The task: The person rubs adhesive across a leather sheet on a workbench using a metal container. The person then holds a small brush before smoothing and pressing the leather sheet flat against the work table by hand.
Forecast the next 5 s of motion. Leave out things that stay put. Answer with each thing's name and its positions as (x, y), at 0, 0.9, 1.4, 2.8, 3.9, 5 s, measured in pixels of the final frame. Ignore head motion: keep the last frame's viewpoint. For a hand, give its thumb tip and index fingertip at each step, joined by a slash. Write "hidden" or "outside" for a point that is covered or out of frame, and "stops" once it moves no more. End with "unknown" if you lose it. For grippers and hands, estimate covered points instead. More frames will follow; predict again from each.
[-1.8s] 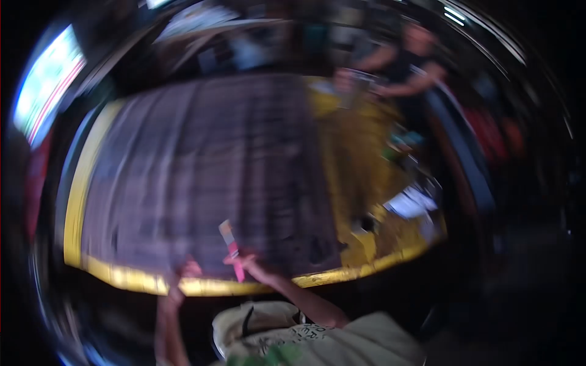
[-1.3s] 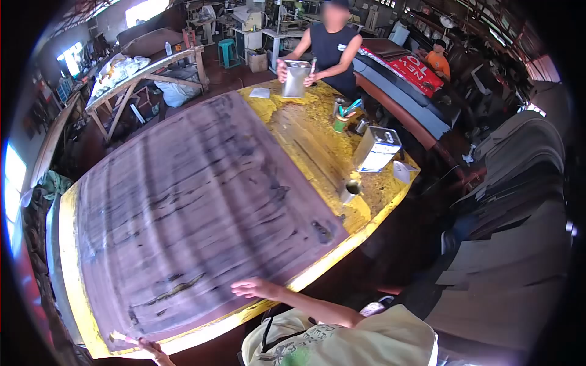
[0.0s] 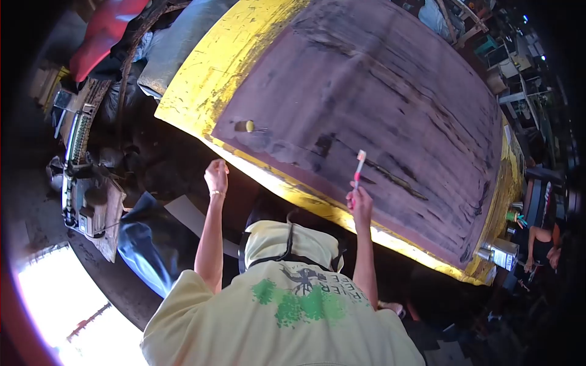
pink toothbrush: (357, 178) (237, 145) (233, 150) (279, 204) (324, 273) (330, 274)
left hand: (224, 160)/(226, 162) (222, 172)/(223, 174) (214, 183)/(215, 187) (227, 187)/(227, 190) (256, 214)/(255, 217) (255, 227)/(254, 229)
right hand: (354, 190)/(350, 185) (239, 156)/(241, 154) (235, 163)/(236, 161) (273, 219)/(281, 216) (318, 272)/(314, 279) (323, 276)/(321, 284)

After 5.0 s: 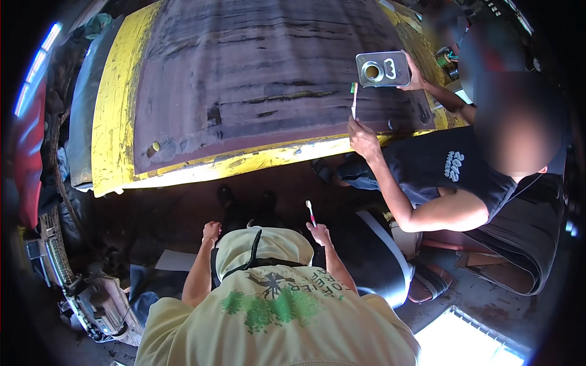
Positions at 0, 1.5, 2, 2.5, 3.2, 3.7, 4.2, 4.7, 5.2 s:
pink toothbrush: (312, 217) (287, 184) (270, 194) (266, 206) (262, 208) (262, 209) (264, 214) (268, 224) (270, 206)
left hand: (219, 223)/(220, 226) (213, 200)/(215, 201) (192, 198)/(193, 201) (180, 197)/(182, 201) (179, 198)/(180, 202) (179, 195)/(182, 199) (184, 195)/(186, 198) (180, 191)/(183, 195) (180, 201)/(182, 205)
right hand: (307, 223)/(313, 232) (281, 192)/(283, 198) (263, 198)/(263, 204) (259, 210)/(256, 216) (253, 211)/(252, 219) (254, 212)/(253, 219) (251, 221)/(254, 225) (252, 232)/(255, 238) (255, 214)/(259, 216)

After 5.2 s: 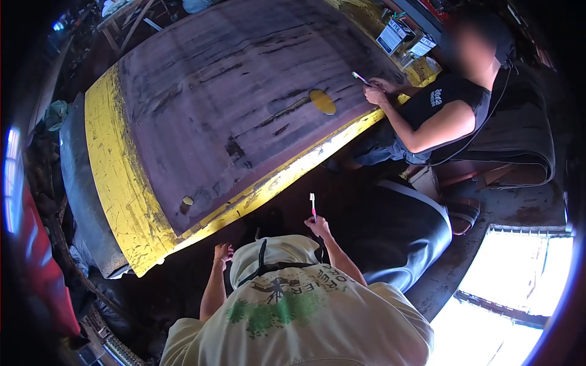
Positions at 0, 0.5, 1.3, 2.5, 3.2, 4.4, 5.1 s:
pink toothbrush: (314, 209) (321, 221) (321, 214) (315, 217) (319, 215) (292, 163) (300, 168)
left hand: (229, 243)/(231, 245) (228, 253)/(230, 255) (235, 241)/(238, 244) (229, 240)/(232, 243) (228, 233)/(229, 238) (261, 191)/(252, 204) (256, 193)/(253, 196)
right hand: (305, 221)/(308, 222) (314, 231)/(317, 233) (314, 224)/(316, 226) (308, 226)/(311, 230) (315, 229)/(313, 229) (295, 166)/(294, 159) (307, 166)/(303, 162)

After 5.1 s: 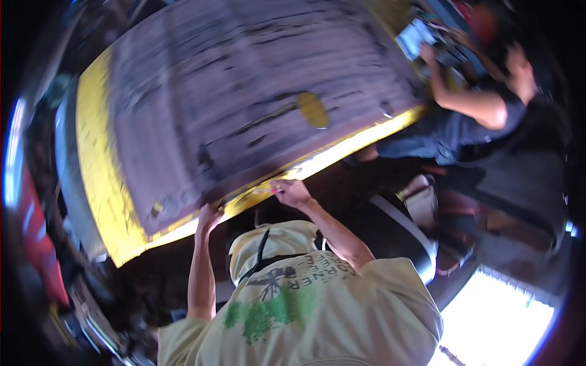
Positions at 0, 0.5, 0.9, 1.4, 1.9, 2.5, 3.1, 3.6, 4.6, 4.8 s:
pink toothbrush: (270, 190) (323, 212) (312, 203) (315, 210) (315, 206) (316, 213) (316, 210) (328, 202) (345, 189) (345, 192)
left hand: (222, 208)/(221, 210) (223, 209)/(217, 214) (222, 209)/(218, 214) (222, 207)/(219, 214) (213, 203)/(209, 208) (216, 220)/(212, 226) (225, 210)/(220, 216) (222, 210)/(217, 215) (250, 222)/(249, 224) (250, 223)/(249, 226)
right hand: (278, 188)/(275, 184) (313, 219)/(319, 223) (307, 212)/(312, 217) (308, 218)/(311, 222) (311, 216)/(314, 216) (312, 222)/(315, 222) (311, 219)/(312, 221) (322, 209)/(324, 214) (339, 194)/(340, 200) (338, 200)/(340, 206)

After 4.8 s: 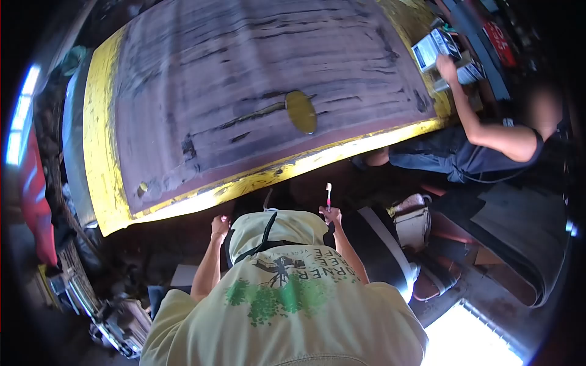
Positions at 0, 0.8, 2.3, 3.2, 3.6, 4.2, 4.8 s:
pink toothbrush: (329, 199) (306, 198) (208, 250) (191, 261) (190, 256) stops
left hand: (227, 216)/(227, 218) (138, 229)/(142, 228) (132, 212)/(132, 213) (98, 187)/(94, 180) unknown
right hand: (319, 207)/(321, 212) (296, 209)/(298, 212) (199, 252)/(202, 257) (182, 262)/(185, 267) (181, 258)/(185, 262) stops

